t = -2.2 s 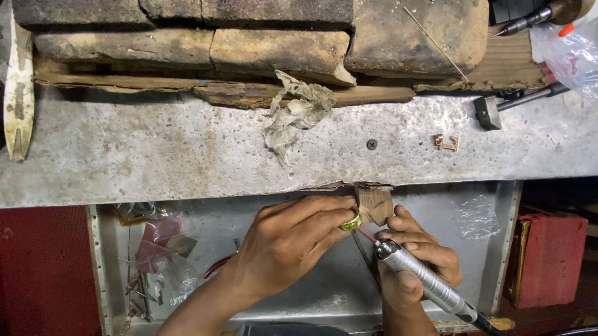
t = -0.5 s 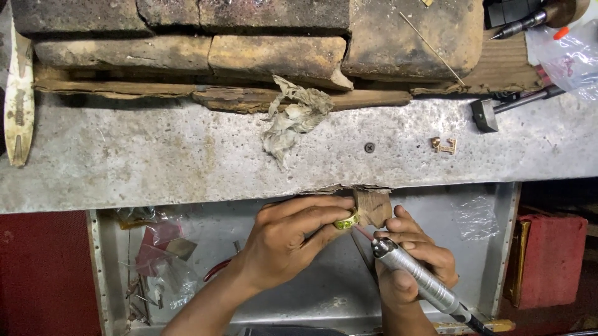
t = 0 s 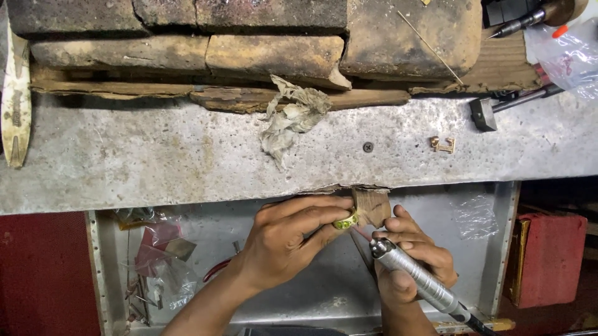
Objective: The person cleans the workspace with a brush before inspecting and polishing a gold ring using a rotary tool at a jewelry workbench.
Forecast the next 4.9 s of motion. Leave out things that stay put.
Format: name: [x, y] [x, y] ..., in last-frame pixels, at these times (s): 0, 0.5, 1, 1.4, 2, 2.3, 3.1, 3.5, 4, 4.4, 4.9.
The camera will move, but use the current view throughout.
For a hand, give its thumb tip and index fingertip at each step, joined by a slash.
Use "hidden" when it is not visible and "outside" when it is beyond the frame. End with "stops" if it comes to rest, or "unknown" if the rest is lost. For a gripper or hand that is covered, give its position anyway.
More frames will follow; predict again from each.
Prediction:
silver rotary tool handpiece: [418, 278] [418, 278] [423, 282] [426, 281] stops
left hand: [343, 228]/[349, 212] [343, 229]/[351, 211] [346, 233]/[345, 216] [355, 246]/[347, 215] [350, 244]/[351, 220] [352, 244]/[352, 224] [351, 245]/[353, 224] stops
right hand: [403, 280]/[406, 252] [403, 281]/[406, 252] [411, 284]/[412, 254] [414, 286]/[413, 254] [415, 277]/[414, 252] [414, 278]/[411, 249] [415, 280]/[412, 252] [416, 281]/[411, 251] [415, 281]/[411, 249] [417, 280]/[413, 249] [413, 283]/[407, 252]

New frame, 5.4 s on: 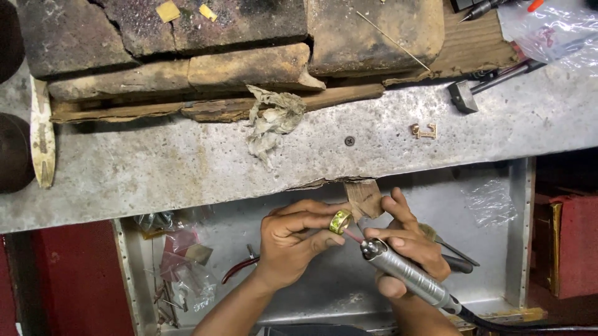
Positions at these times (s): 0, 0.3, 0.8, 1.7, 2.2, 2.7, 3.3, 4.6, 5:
right hand: [389, 292]/[393, 244] [388, 284]/[390, 239] [392, 286]/[389, 241] [394, 288]/[388, 243] [394, 275]/[393, 236] [393, 290]/[384, 248] [407, 281]/[405, 239] [384, 276]/[388, 240] [378, 290]/[383, 246]

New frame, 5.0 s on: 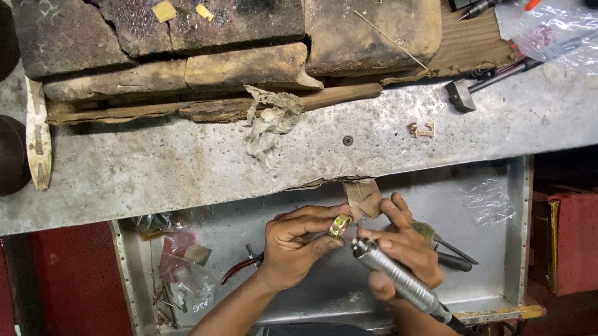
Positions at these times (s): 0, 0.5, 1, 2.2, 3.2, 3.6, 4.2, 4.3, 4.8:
silver rotary tool handpiece: [399, 277] [401, 271] [422, 265] [423, 270] [417, 272] [417, 273] [418, 271] [419, 270] [423, 269]
left hand: [342, 242]/[341, 222] [344, 243]/[342, 223] [349, 250]/[338, 225] [337, 225]/[337, 200] [339, 223]/[336, 213] [340, 223]/[337, 215] [342, 224]/[338, 214] [342, 224]/[338, 214] [336, 218]/[340, 203]
right hand: [377, 288]/[382, 245] [379, 271]/[387, 237] [411, 266]/[411, 233] [408, 270]/[410, 240] [404, 270]/[401, 245] [404, 271]/[401, 245] [405, 269]/[401, 245] [408, 271]/[405, 245] [413, 270]/[409, 245]

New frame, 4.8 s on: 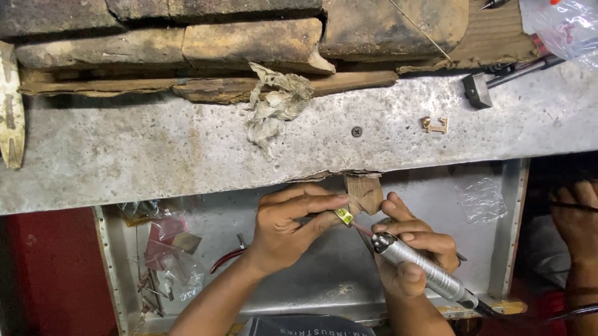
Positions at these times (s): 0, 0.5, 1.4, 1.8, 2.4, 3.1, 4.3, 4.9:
left hand: [337, 213]/[343, 198] [338, 214]/[344, 199] [339, 212]/[345, 199] [339, 214]/[345, 199] [342, 214]/[346, 198] [342, 213]/[346, 198] [341, 230]/[342, 209] [341, 227]/[342, 209]

